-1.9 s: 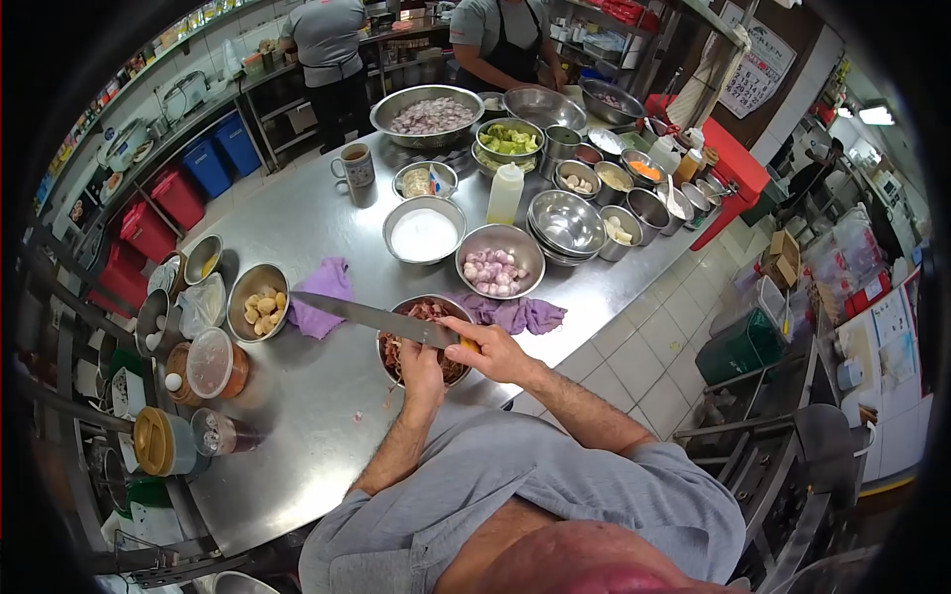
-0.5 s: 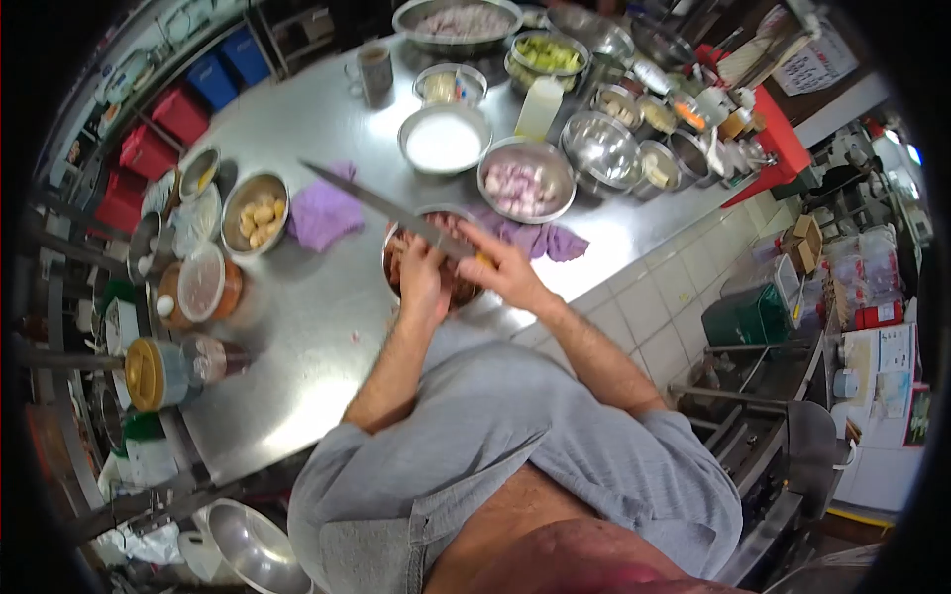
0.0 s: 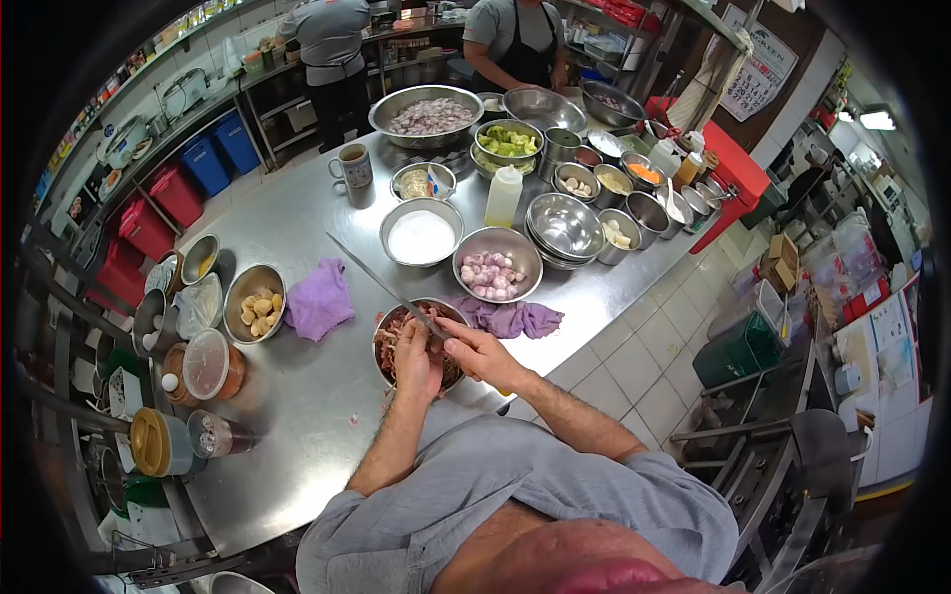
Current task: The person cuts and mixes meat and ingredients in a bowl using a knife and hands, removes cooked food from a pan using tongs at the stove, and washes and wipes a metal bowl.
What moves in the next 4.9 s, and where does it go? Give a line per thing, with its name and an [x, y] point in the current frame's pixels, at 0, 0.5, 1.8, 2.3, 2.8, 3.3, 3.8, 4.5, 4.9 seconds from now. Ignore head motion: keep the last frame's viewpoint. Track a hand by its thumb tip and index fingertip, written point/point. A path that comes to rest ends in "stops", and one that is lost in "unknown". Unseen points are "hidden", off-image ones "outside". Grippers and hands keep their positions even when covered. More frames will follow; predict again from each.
long knife with yellow handle: [416, 313] [421, 311] [423, 291] [402, 311] [377, 311] [395, 300] [416, 288] [425, 292] [412, 314]
small purple shallot: hidden [437, 342] [430, 315] [429, 321] [428, 327] [428, 333] [421, 330] stops
left hand: [419, 321]/[427, 311] [422, 321]/[431, 311] [412, 295]/[417, 301] [430, 319]/[427, 311] [414, 323]/[414, 318] [420, 312]/[423, 318] [419, 310]/[427, 303] [409, 326]/[417, 315] [412, 329]/[412, 323]
right hand: [448, 345]/[438, 318] [445, 343]/[438, 320] [463, 309]/[440, 298] [451, 341]/[440, 311] [434, 344]/[423, 318] [448, 327]/[430, 311] [449, 310]/[447, 338] [452, 314]/[455, 335] [439, 330]/[424, 323]

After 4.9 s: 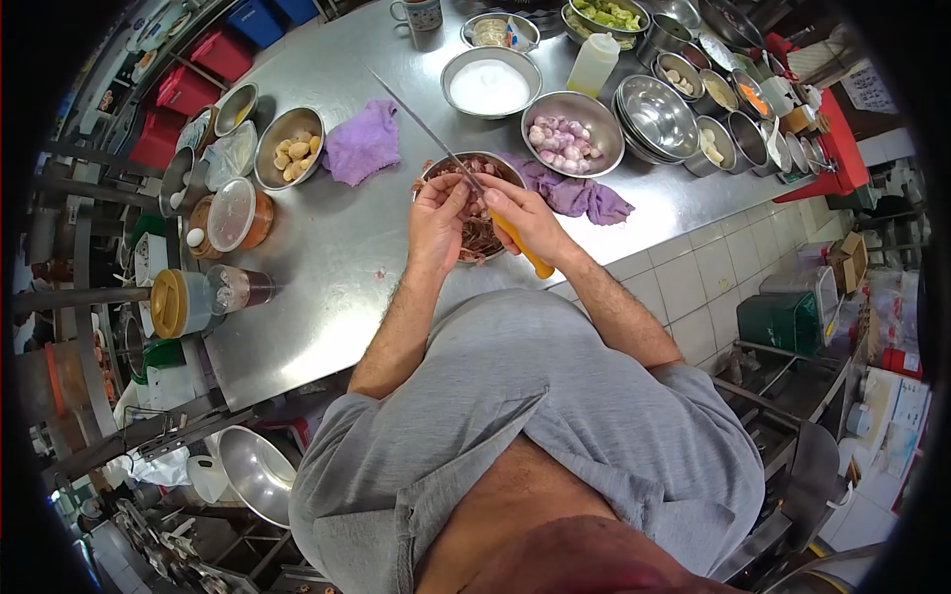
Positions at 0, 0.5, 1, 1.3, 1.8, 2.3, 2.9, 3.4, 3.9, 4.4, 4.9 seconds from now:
long knife with yellow handle: [461, 168] [476, 151] [466, 159] [480, 145] [475, 149] [448, 154] [467, 153] [493, 155] [492, 155] [485, 153] [441, 171]
right hand: [489, 192]/[474, 180] [504, 179]/[477, 181] [498, 186]/[475, 176] [511, 179]/[480, 189] [506, 184]/[477, 180] [489, 193]/[478, 171] [501, 181]/[477, 194] [522, 173]/[519, 221] [522, 177]/[514, 217] [514, 186]/[508, 210] [489, 210]/[475, 184]

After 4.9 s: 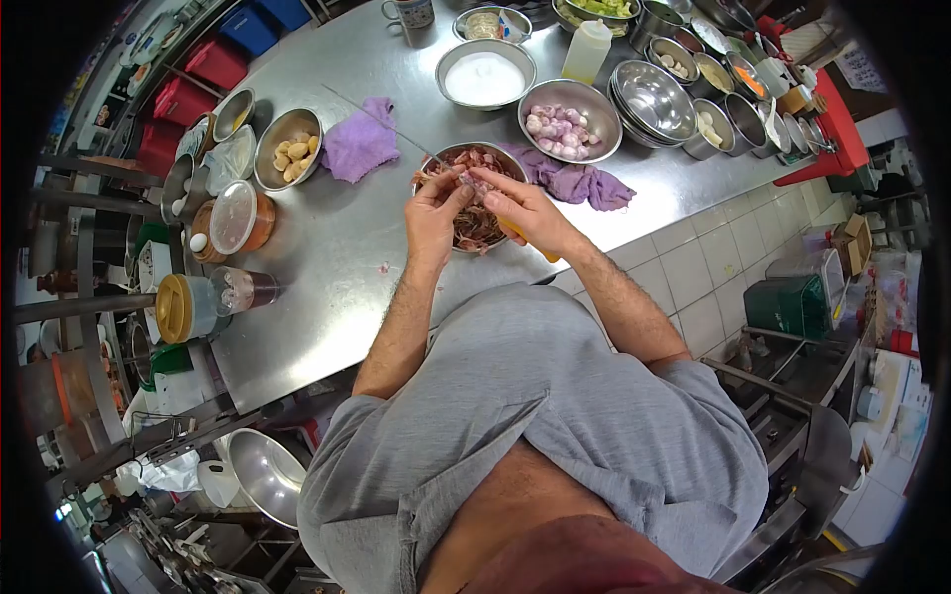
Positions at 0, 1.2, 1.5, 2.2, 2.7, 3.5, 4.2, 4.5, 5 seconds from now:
long knife with yellow handle: [438, 160] [479, 146] [485, 154] [515, 190] [507, 162] [503, 155] [486, 120] [475, 125] [430, 166]
small purple shallot: [467, 180] [455, 173] [456, 162] hidden hidden hidden hidden hidden hidden
small purple shallot: hidden hidden hidden hidden hidden [483, 186] [475, 173] [478, 180] [460, 187]
left hand: [468, 186]/[464, 171] [449, 178]/[456, 163] [452, 164]/[462, 155] [487, 127]/[478, 106] [448, 198]/[446, 190] [490, 199]/[479, 175] [467, 187]/[465, 179] [482, 187]/[477, 170] [462, 185]/[459, 174]
right hand: [488, 196]/[474, 172] [505, 176]/[491, 188] [509, 180]/[496, 174] [531, 195]/[514, 188] [536, 175]/[515, 174] [518, 200]/[505, 167] [481, 164]/[479, 146] [479, 169]/[474, 143] [482, 202]/[471, 173]

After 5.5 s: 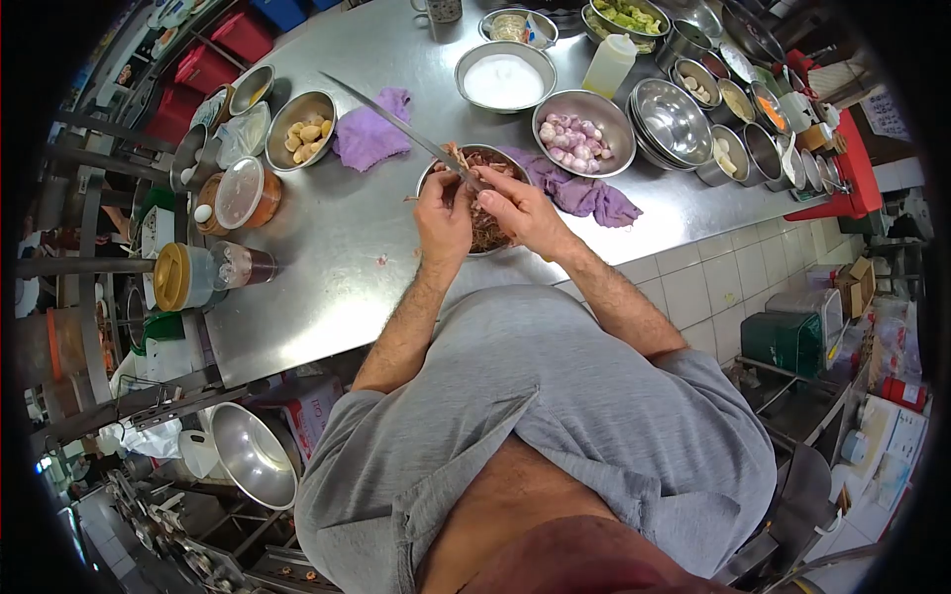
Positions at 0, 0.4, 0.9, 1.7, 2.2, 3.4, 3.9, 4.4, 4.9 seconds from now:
long knife with yellow handle: [441, 156] [460, 152] [467, 156] [472, 162] [434, 162] [470, 152] [474, 157] [434, 165] [467, 157]
right hand: [483, 198]/[475, 171] [496, 185]/[475, 186] [496, 184]/[475, 176] [497, 182]/[495, 196] [479, 205]/[480, 175] [496, 186]/[477, 180] [500, 187]/[490, 184] [478, 209]/[478, 176] [496, 186]/[475, 197]

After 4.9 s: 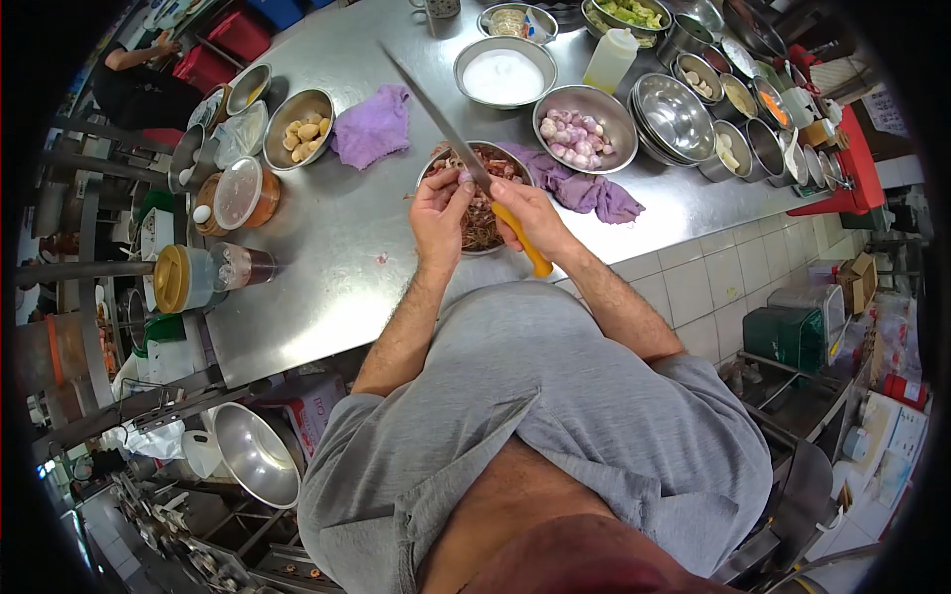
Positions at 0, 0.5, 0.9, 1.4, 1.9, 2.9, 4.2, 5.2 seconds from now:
long knife with yellow handle: [467, 154] [456, 155] [469, 155] [469, 150] [440, 159] [475, 151] [478, 148] [464, 144]
right hand: [497, 184]/[475, 195] [494, 192]/[477, 179] [495, 185]/[475, 179] [494, 181]/[478, 171] [484, 201]/[484, 172] [503, 180]/[496, 181] [503, 171]/[501, 206] [496, 175]/[482, 196]

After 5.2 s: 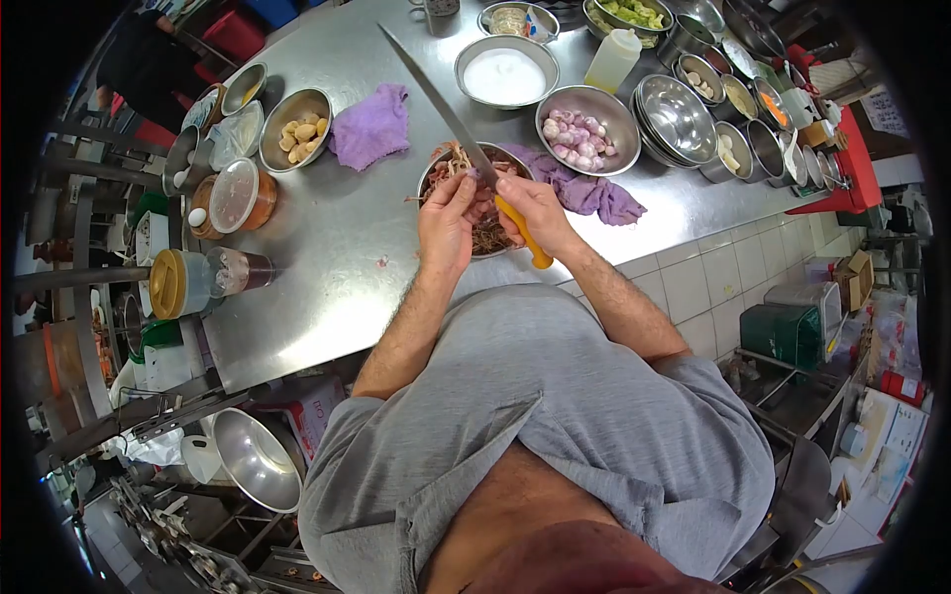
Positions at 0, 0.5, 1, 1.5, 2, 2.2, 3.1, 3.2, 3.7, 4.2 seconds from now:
long knife with yellow handle: [470, 147] [486, 144] [489, 158] [602, 150] [535, 182] [536, 182] [538, 206] hidden hidden hidden
small purple shallot: [471, 175] [471, 179] [444, 163] [571, 135] hidden hidden hidden hidden hidden hidden
bunch of shallot skins and stems: [475, 205] [475, 205] [475, 205] [475, 205] [488, 199] [486, 201] [470, 192] [470, 193] [449, 200] [426, 192]
left hand: [467, 182]/[471, 172] [468, 185]/[465, 169] [446, 168]/[441, 154] [571, 156]/[566, 132] [493, 220]/[477, 175] [479, 214]/[470, 179] [487, 223]/[474, 171] [477, 206]/[470, 170] [448, 180]/[453, 162] [425, 164]/[431, 154]
right hand: [503, 179]/[487, 200] [511, 171]/[497, 202] [510, 179]/[501, 198] [617, 189]/[595, 202] [554, 209]/[550, 201] [558, 216]/[560, 207] [528, 213]/[529, 174] [509, 211]/[506, 173] [491, 207]/[477, 176] [489, 190]/[472, 178]

